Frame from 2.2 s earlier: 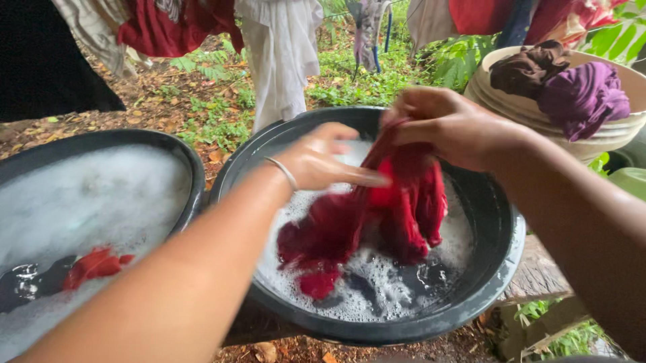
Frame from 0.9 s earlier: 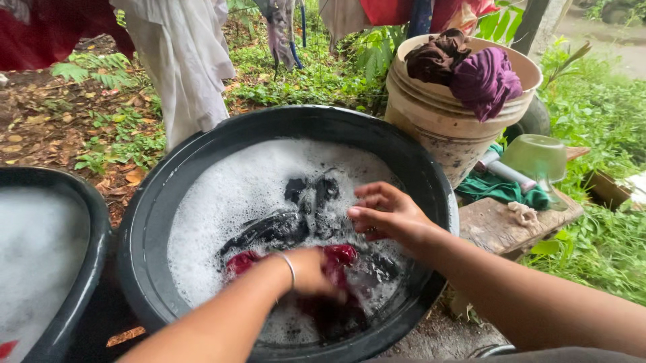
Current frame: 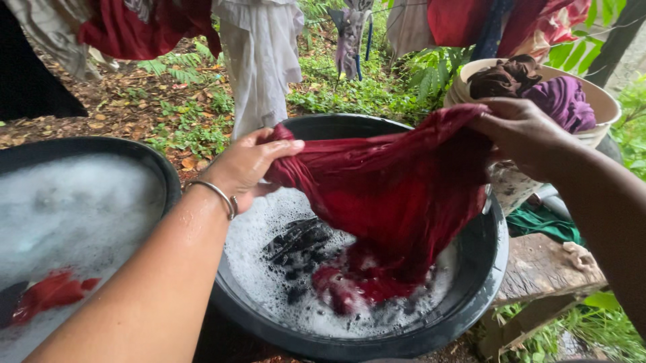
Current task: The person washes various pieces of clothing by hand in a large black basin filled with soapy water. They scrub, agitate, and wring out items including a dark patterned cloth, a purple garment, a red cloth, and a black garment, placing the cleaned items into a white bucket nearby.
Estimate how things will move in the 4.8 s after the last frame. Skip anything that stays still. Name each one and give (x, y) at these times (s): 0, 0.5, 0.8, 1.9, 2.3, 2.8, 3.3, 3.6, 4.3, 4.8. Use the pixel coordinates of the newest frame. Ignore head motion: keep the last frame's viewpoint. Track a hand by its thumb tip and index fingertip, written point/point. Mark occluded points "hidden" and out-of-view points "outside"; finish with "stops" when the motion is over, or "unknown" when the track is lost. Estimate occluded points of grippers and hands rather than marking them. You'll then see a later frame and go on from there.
dark red garment: (389, 207) (369, 198) (368, 206) (345, 259) (353, 240) (347, 259) (351, 262) (355, 263) (372, 219) (372, 146)
left hand: (296, 146)/(289, 142) (235, 137)/(231, 144) (277, 210)/(260, 211) (301, 231)/(303, 235) (284, 280)/(277, 233) (323, 306)/(325, 246) (322, 304)/(314, 280) (327, 284)/(309, 276) (344, 195)/(296, 167) (342, 33)/(345, 40)
right hand: (469, 113)/(459, 112) (472, 128)/(469, 131) (464, 127)/(455, 129) (375, 251)/(386, 259) (417, 237)/(398, 190) (380, 289)/(365, 262) (379, 297)/(379, 289) (369, 284)/(372, 282) (396, 156)/(396, 149) (352, 254)/(354, 190)

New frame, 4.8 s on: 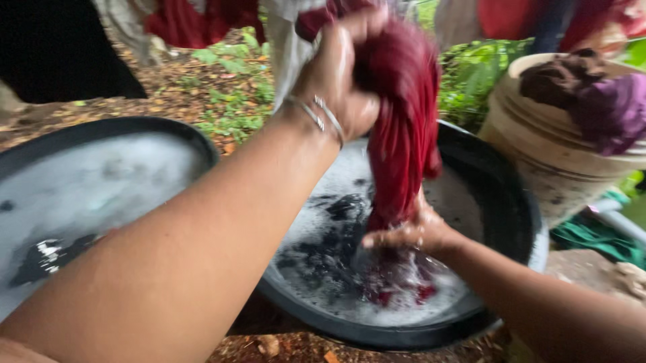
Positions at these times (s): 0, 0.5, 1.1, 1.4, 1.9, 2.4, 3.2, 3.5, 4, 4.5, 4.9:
dark red garment: (401, 136) (402, 198) (357, 255) (360, 258) (398, 217) (376, 212) (364, 275) (385, 221) (404, 132) (415, 161) (381, 170)
left hand: (377, 19)/(380, 26) (293, 219)/(294, 212) (334, 305)/(345, 292) (352, 317)/(348, 312) (367, 224)/(371, 201) (343, 186)/(347, 177) (351, 297)/(363, 238) (356, 271)/(335, 192) (384, 131)/(368, 111) (390, 181)/(385, 135) (335, 135)/(365, 148)
right hand: (372, 243)/(381, 182) (456, 143)/(446, 126) (407, 293)/(397, 280) (417, 302)/(401, 292) (441, 178)/(411, 152) (464, 187)/(437, 167) (403, 289)/(384, 280) (415, 172)/(379, 140) (492, 86)/(471, 94) (486, 120)/(435, 124) (409, 119)/(399, 126)

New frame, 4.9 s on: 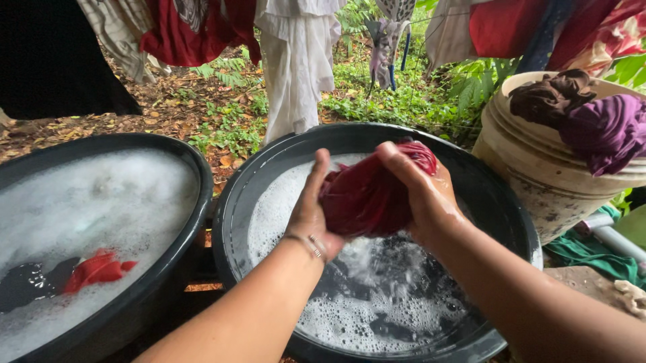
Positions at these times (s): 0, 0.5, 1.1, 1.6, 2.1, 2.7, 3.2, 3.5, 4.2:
dark red garment: (371, 194) (406, 163) (391, 222) (427, 215) (409, 196) (438, 153) (414, 199) (404, 218) outside
left hand: (324, 158)/(355, 170) (421, 156)/(417, 146) (432, 270)/(431, 265) (417, 216)/(409, 218) (360, 159)/(410, 173) (454, 141)/(433, 146) (471, 247)/(478, 235) (392, 185)/(381, 191) (401, 154)/(408, 174)
right hand: (398, 144)/(389, 148) (441, 126)/(410, 125) (351, 213)/(365, 206) (413, 175)/(416, 170) (381, 182)/(399, 174) (442, 137)/(420, 135) (393, 180)/(388, 174) (403, 198)/(394, 197) (594, 76)/outside

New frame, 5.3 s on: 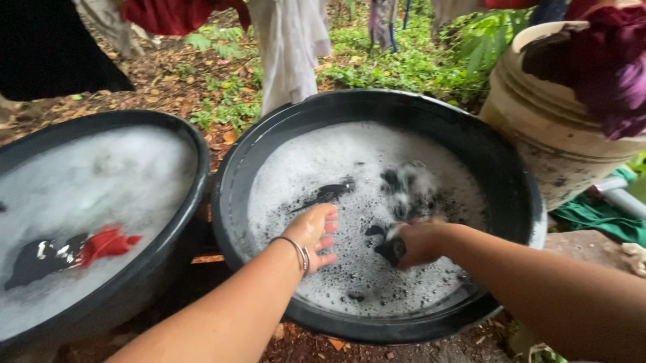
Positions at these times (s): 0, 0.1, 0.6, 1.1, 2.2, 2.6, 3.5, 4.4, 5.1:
black garment with teal print: (394, 237) (387, 229) (357, 211) (349, 167) (351, 236) (354, 256) (350, 257) (328, 216) (350, 246)
left hand: (335, 209)/(337, 217) (332, 214)/(335, 223) (345, 192)/(354, 208) (305, 67)/(321, 78) (294, 203)/(292, 203) (317, 270)/(315, 265) (307, 269)/(306, 268) (273, 164)/(267, 173) (316, 224)/(311, 214)
right hand: (399, 270)/(396, 244) (394, 275)/(388, 263) (356, 222)/(351, 200) (371, 249)/(368, 240) (399, 231)/(393, 207) (377, 283)/(356, 244) (365, 245)/(362, 246) (396, 147)/(391, 146) (378, 261)/(356, 228)

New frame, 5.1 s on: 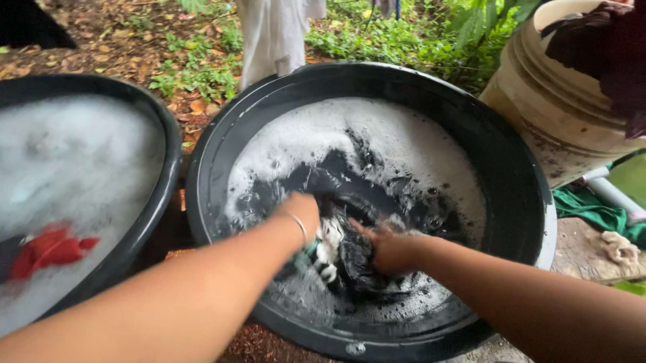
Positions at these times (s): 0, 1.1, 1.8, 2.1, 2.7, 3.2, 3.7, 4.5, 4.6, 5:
black garment with teal print: (345, 247) (294, 251) (325, 237) (332, 219) (322, 227) (314, 238) (344, 228) (329, 244) (323, 230) (328, 216)
left hand: (306, 221)/(299, 207) (278, 151)/(317, 154) (319, 161)/(336, 167) (292, 174)/(299, 156) (323, 136)/(335, 138) (285, 138)/(313, 142) (332, 171)/(339, 165) (320, 132)/(328, 132) (312, 80)/(325, 75) (218, 74)/(226, 68)
right hand: (378, 267)/(353, 227) (270, 166)/(277, 168) (343, 186)/(356, 185) (392, 230)/(401, 186) (354, 182)/(371, 171) (274, 147)/(276, 149) (360, 183)/(365, 181) (352, 185)/(341, 170) (356, 208)/(344, 184) (415, 129)/(405, 139)

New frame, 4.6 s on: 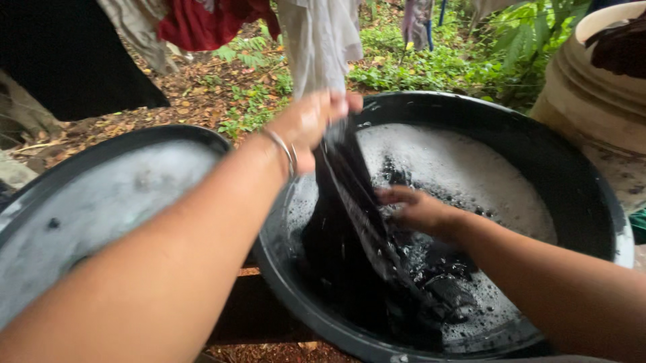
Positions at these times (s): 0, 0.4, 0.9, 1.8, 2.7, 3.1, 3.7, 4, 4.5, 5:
black garment with teal print: (361, 242) (366, 230) (359, 182) (374, 260) (346, 241) (329, 240) (334, 222) (315, 145) (308, 176) (330, 204)
left hand: (342, 113)/(353, 108) (269, 118)/(274, 113) (259, 99)/(289, 111) (379, 204)/(379, 191) (334, 164)/(366, 171) (339, 160)/(367, 172) (348, 161)/(350, 166) (266, 26)/(295, 27) (289, 65)/(326, 86) (310, 104)/(354, 136)
right hand: (395, 224)/(382, 202) (443, 145)/(435, 155) (504, 167)/(507, 157) (399, 270)/(400, 239) (323, 173)/(335, 176) (318, 183)/(319, 194) (362, 187)/(398, 145) (372, 244)/(382, 243) (451, 167)/(443, 176) (374, 166)/(366, 158)

